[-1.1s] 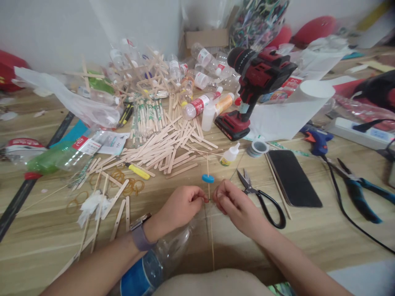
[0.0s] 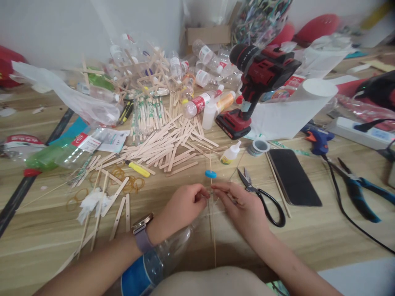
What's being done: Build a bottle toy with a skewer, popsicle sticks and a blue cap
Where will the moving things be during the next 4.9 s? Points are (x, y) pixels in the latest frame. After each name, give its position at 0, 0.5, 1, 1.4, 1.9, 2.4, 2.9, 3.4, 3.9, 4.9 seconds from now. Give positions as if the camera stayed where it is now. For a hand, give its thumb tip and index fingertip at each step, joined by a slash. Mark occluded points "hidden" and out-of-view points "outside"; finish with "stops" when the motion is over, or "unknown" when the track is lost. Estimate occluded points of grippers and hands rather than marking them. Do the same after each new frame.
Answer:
left hand: (202, 199)/(209, 199) (200, 200)/(204, 205) (202, 196)/(204, 201) (206, 193)/(207, 199) (209, 194)/(206, 206) (208, 196)/(205, 203) (207, 197)/(208, 203) (205, 196)/(210, 199) (206, 194)/(210, 198) (207, 194)/(208, 197)
right hand: (217, 190)/(212, 190) (217, 191)/(209, 194) (213, 192)/(206, 195) (216, 191)/(206, 192) (213, 192)/(208, 197) (215, 199)/(216, 201) (216, 198)/(214, 203) (214, 196)/(215, 206) (216, 196)/(215, 204) (213, 194)/(208, 195)

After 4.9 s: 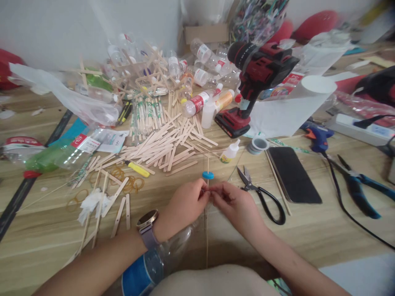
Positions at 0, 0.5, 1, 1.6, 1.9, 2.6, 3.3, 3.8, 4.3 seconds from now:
wooden skewer with blue cap: (207, 198) (207, 197) (207, 200) (210, 201) (211, 203) (211, 203) (210, 204) stops
left hand: (207, 193)/(208, 196) (198, 195)/(200, 199) (203, 196)/(204, 205) (205, 196)/(209, 205) (204, 197)/(211, 204) (202, 200)/(210, 204) (206, 201)/(215, 201) unknown
right hand: (213, 193)/(208, 194) (225, 191)/(222, 195) (210, 189)/(212, 198) (212, 196)/(213, 198) (216, 200)/(213, 201) (218, 199)/(215, 207) (217, 202)/(214, 208) (215, 200)/(212, 208) (217, 206)/(217, 214)

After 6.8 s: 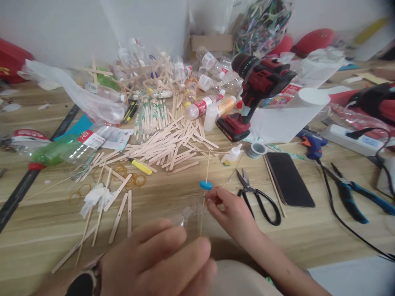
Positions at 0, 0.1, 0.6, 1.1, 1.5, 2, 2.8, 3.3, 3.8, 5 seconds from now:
left hand: (180, 266)/(190, 246) (190, 216)/(202, 197) (196, 199)/(207, 205) (197, 200)/(204, 212) (199, 199)/(208, 211) (202, 196)/(209, 203) (203, 189)/(206, 195) (210, 194)/(210, 202) (209, 192)/(208, 198) (201, 187)/(203, 194)
right hand: (211, 200)/(208, 203) (212, 200)/(209, 204) (213, 199)/(209, 203) (209, 204)/(212, 207) (208, 200)/(211, 205) (207, 195)/(212, 200) (208, 194)/(213, 200) (204, 201)/(211, 204) (202, 200)/(210, 204) (196, 200)/(207, 211)

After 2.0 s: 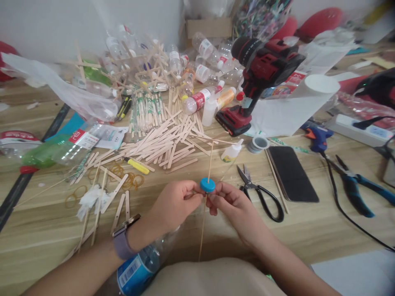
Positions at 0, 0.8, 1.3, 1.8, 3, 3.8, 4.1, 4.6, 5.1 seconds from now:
left hand: (201, 196)/(208, 203) (202, 188)/(206, 195) (209, 195)/(210, 203) (208, 192)/(208, 198) (200, 186)/(202, 194) (199, 184)/(203, 187) (201, 187)/(200, 190) (205, 188)/(203, 192) (203, 189)/(205, 190)
right hand: (206, 195)/(211, 200) (207, 194)/(212, 200) (204, 202)/(211, 205) (201, 201)/(210, 204) (195, 201)/(206, 212) (201, 196)/(202, 195) (202, 196)/(203, 193) (204, 194)/(201, 192) (205, 189)/(204, 199)

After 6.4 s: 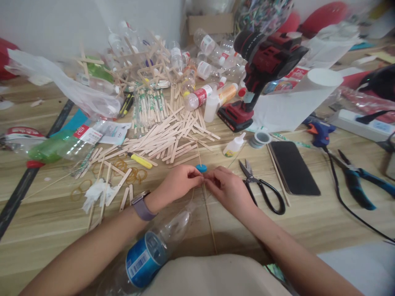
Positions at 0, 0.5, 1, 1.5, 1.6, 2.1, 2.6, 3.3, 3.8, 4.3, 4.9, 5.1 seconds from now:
left hand: (203, 179)/(203, 183) (204, 179)/(205, 182) (203, 181)/(204, 184) (206, 176)/(201, 182) (206, 177)/(202, 182) (198, 174)/(199, 179) (196, 174)/(197, 179) (203, 177)/(208, 175) (204, 180)/(201, 188) (204, 182)/(201, 188) (205, 178)/(208, 184) (204, 175)/(206, 182)
right hand: (207, 180)/(205, 184) (207, 181)/(205, 188) (209, 179)/(207, 182) (207, 180)/(205, 181) (208, 179)/(206, 183) (216, 179)/(216, 185) (214, 180)/(218, 186) (206, 181)/(210, 185) (203, 185)/(207, 189) (211, 183)/(215, 184) (214, 174)/(216, 177) (214, 172)/(217, 177)

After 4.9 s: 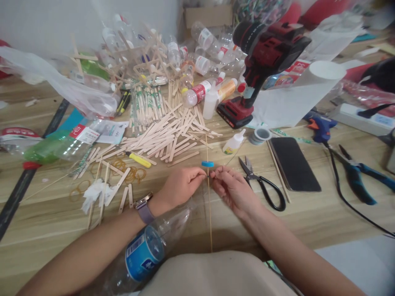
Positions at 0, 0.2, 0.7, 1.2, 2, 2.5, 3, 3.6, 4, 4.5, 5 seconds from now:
left hand: (204, 176)/(208, 183) (203, 173)/(206, 180) (203, 176)/(206, 182) (202, 176)/(200, 179) (199, 175)/(201, 174) (198, 175)/(200, 176) (203, 173)/(203, 172) (202, 170)/(201, 170) (204, 174)/(205, 177) (202, 174)/(204, 178) (202, 176)/(199, 181)
right hand: (213, 173)/(216, 175) (213, 171)/(217, 175) (210, 174)/(212, 171) (215, 172)/(211, 173) (213, 170)/(209, 170) (217, 172)/(212, 167) (213, 171)/(206, 169) (212, 170)/(208, 169) (212, 170)/(208, 171) stops

